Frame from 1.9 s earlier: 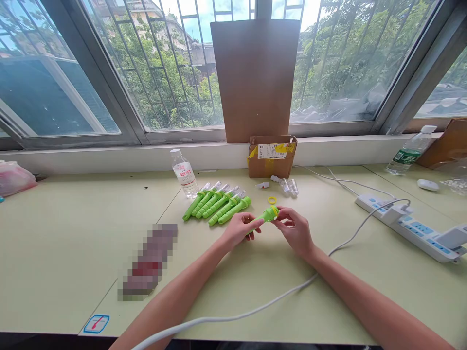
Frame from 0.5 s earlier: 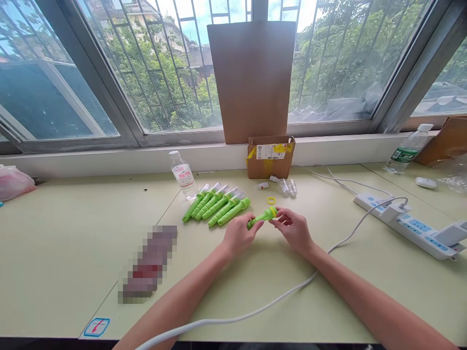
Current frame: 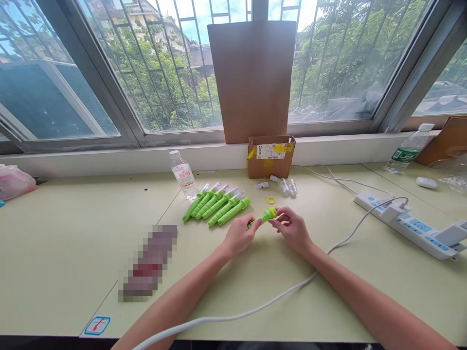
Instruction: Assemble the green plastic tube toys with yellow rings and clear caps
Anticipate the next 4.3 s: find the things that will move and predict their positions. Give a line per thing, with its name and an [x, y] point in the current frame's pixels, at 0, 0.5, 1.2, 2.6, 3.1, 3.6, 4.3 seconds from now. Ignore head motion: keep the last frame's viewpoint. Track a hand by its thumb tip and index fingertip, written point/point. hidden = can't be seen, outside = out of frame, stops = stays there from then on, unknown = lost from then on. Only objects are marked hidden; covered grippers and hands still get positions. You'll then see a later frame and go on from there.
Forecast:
left hand: [262, 220]/[256, 233] [262, 218]/[257, 235] [262, 217]/[259, 232] [259, 221]/[254, 219] [260, 225]/[255, 222] [261, 225]/[254, 223] [263, 221]/[255, 229]

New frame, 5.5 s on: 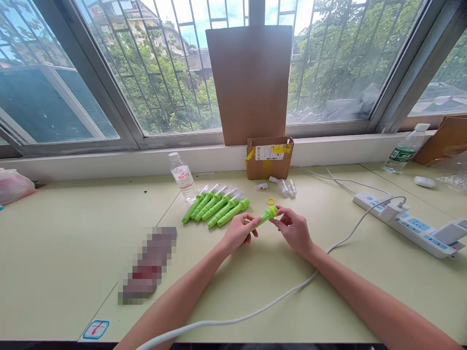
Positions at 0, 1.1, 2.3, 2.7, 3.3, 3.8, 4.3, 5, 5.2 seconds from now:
left hand: [261, 217]/[257, 225] [261, 226]/[256, 224] [267, 226]/[255, 224] [263, 221]/[258, 229] [259, 217]/[261, 232] [264, 222]/[258, 229] [261, 218]/[260, 233] [267, 224]/[263, 236] [265, 222]/[264, 235]

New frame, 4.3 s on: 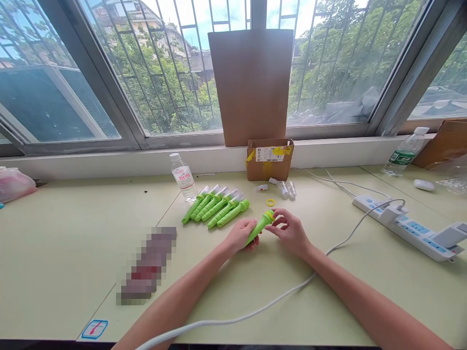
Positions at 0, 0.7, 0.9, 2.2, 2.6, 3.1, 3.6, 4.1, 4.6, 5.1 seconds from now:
left hand: [260, 219]/[260, 234] [267, 225]/[263, 237] [265, 223]/[263, 236] [260, 229]/[260, 220] [261, 228]/[261, 221] [265, 226]/[262, 224] [263, 221]/[261, 224] [264, 221]/[264, 226] [265, 224]/[261, 229] [264, 221]/[261, 231]

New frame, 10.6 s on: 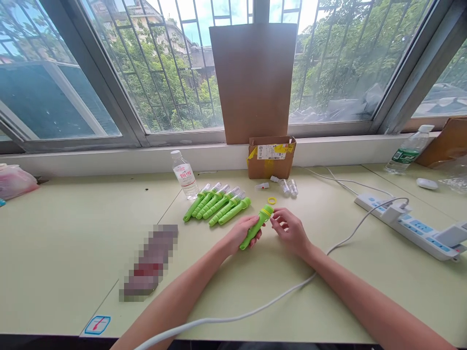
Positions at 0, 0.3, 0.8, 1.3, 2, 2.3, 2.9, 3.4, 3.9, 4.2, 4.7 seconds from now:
right hand: [273, 220]/[273, 221] [273, 220]/[274, 224] [274, 216]/[273, 216] [278, 213]/[278, 215] [280, 210]/[278, 213] [279, 212]/[279, 215] [278, 213]/[275, 216] stops

